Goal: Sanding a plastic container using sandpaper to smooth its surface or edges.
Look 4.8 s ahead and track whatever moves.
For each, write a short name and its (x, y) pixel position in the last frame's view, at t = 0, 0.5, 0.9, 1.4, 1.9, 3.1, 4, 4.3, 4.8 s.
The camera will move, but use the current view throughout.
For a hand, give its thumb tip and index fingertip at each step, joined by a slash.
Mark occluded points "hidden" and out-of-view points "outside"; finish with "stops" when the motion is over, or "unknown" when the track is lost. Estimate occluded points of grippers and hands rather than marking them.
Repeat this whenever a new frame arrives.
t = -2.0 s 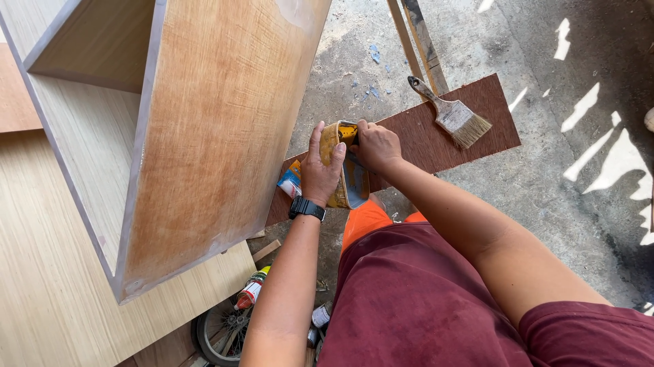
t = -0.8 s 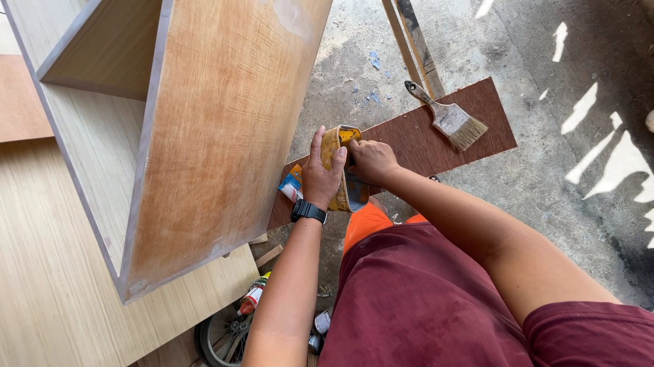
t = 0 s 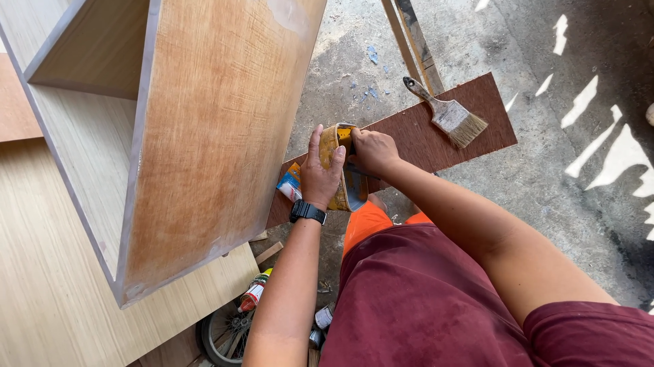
yellow plastic container: (342, 167) (342, 168) (343, 168) (343, 169) (343, 169) (342, 169) (332, 176) (332, 180) (334, 182)
black square sandpaper sheet: (350, 147) (347, 153) (348, 153) (346, 152) (345, 157) (347, 167) (392, 144) stops
left hand: (341, 148)/(319, 125) (341, 148)/(318, 125) (342, 151)/(319, 128) (341, 151)/(319, 128) (341, 150)/(319, 127) (341, 150)/(318, 127) (330, 165)/(304, 143) (339, 169)/(311, 146) (343, 174)/(315, 149)
right hand: (352, 159)/(358, 141) (349, 163)/(352, 142) (353, 166)/(353, 145) (349, 163)/(351, 143) (347, 170)/(344, 149) (349, 182)/(348, 159) (354, 195)/(357, 193) stops

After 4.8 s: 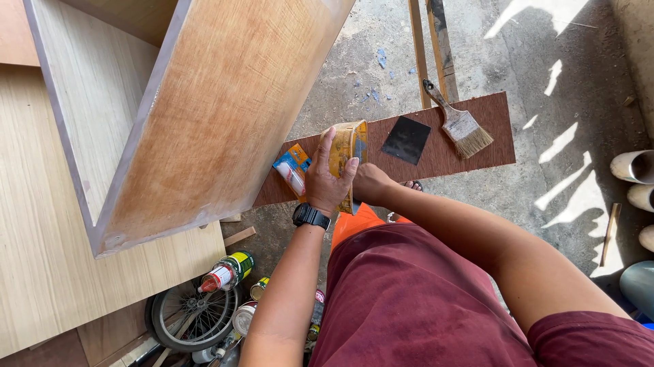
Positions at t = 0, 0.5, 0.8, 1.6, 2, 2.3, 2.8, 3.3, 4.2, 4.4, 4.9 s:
right hand: (354, 180)/(355, 181) (357, 177)/(357, 177) (354, 178)/(357, 176) (345, 183)/(347, 185) (349, 181)/(352, 183) (351, 184)/(358, 184) (344, 187)/(352, 185) (348, 189)/(355, 191) (358, 188)/(356, 185) (348, 182)/(352, 182) (350, 167)/(360, 160)

